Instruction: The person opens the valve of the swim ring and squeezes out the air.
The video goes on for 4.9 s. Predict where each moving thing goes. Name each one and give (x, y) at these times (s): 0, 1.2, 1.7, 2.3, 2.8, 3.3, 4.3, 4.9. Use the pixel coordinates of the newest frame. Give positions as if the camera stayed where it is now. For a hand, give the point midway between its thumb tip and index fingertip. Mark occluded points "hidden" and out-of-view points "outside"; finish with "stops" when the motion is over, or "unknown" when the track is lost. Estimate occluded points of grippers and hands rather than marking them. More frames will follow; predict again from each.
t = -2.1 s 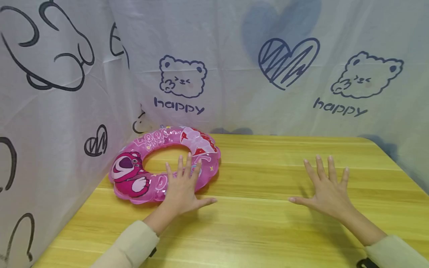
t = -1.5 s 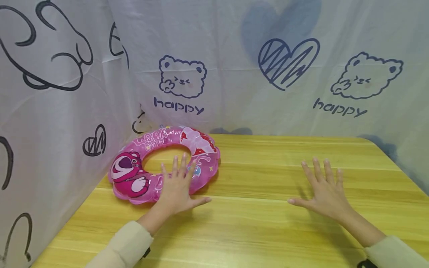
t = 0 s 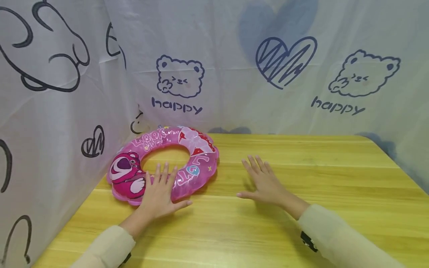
pink inflatable swim ring: (164, 163) (167, 165) (174, 168) (182, 171) (189, 170) (196, 169) (215, 171) (223, 171)
left hand: (185, 181) (191, 187) (198, 192) (204, 197) (207, 195) (209, 195) (216, 196) (219, 191)

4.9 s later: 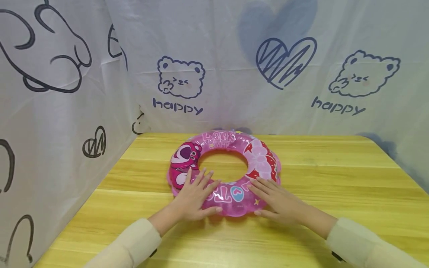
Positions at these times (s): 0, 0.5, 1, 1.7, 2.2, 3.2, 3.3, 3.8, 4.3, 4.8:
pink inflatable swim ring: (224, 171) (230, 171) (237, 170) (242, 170) (246, 170) (244, 170) (244, 170) (244, 170) (245, 172) (248, 174)
left hand: (220, 190) (220, 186) (221, 184) (217, 176) (209, 170) (232, 179) (234, 180) (239, 187) (238, 190) (234, 192)
right hand: (248, 195) (251, 197) (252, 198) (251, 203) (246, 207) (265, 173) (265, 172) (265, 174) (267, 179) (268, 187)

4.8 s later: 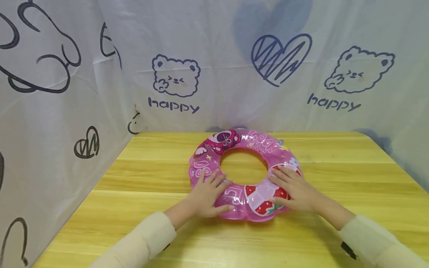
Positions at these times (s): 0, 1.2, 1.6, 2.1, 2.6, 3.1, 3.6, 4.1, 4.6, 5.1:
pink inflatable swim ring: (245, 172) (244, 176) (242, 176) (240, 176) (237, 176) stops
left hand: (231, 191) (217, 179) (215, 175) (214, 172) (210, 168) (207, 162) (221, 170) (236, 185) (239, 195) unknown
right hand: (265, 185) (258, 199) (252, 202) (245, 208) (239, 207) (244, 191) (271, 166) (277, 162) (278, 162) (276, 167)

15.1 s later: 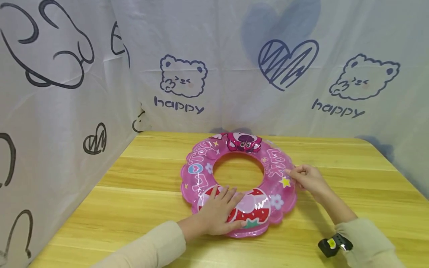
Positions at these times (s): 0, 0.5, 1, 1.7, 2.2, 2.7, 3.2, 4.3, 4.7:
right hand: (283, 170) (287, 170) (290, 169) (294, 165) (278, 165) (250, 191) (246, 200) (247, 204) (247, 204)

